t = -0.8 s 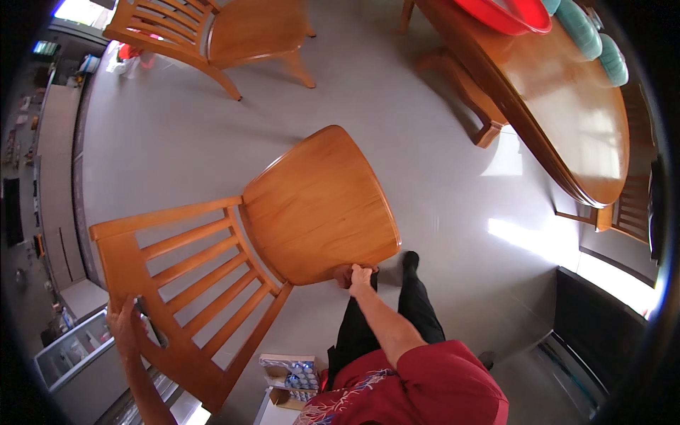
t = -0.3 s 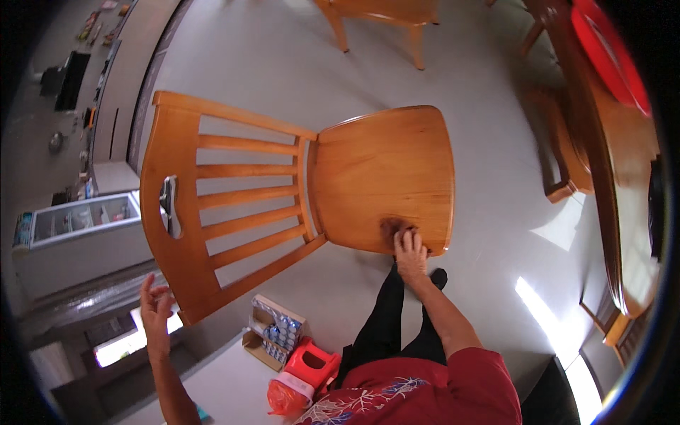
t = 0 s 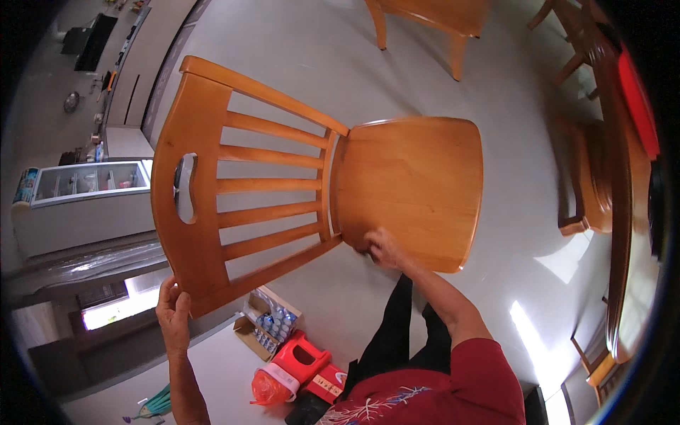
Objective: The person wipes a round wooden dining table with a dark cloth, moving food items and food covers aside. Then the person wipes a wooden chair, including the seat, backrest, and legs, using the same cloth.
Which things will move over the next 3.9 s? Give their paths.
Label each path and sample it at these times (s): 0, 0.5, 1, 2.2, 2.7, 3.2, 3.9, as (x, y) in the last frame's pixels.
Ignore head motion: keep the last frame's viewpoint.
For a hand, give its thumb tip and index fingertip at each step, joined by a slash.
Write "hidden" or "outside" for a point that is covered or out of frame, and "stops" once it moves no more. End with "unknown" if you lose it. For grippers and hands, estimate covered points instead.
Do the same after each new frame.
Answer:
dark brown cloth: (371, 251) (352, 251) (165, 223) (194, 281) (283, 267) (457, 299) (605, 323)
left hand: (187, 293)/(180, 273) (192, 291)/(173, 260) (202, 289)/(185, 261) (163, 286)/(176, 258) (235, 287)/(197, 274) (428, 254)/(426, 246) (594, 330)/(597, 320)
right hand: (372, 247)/(366, 239) (351, 239)/(349, 235) (170, 237)/(161, 233) (216, 312)/(191, 292) (295, 283)/(292, 268) (464, 313)/(463, 289) (605, 329)/(607, 327)

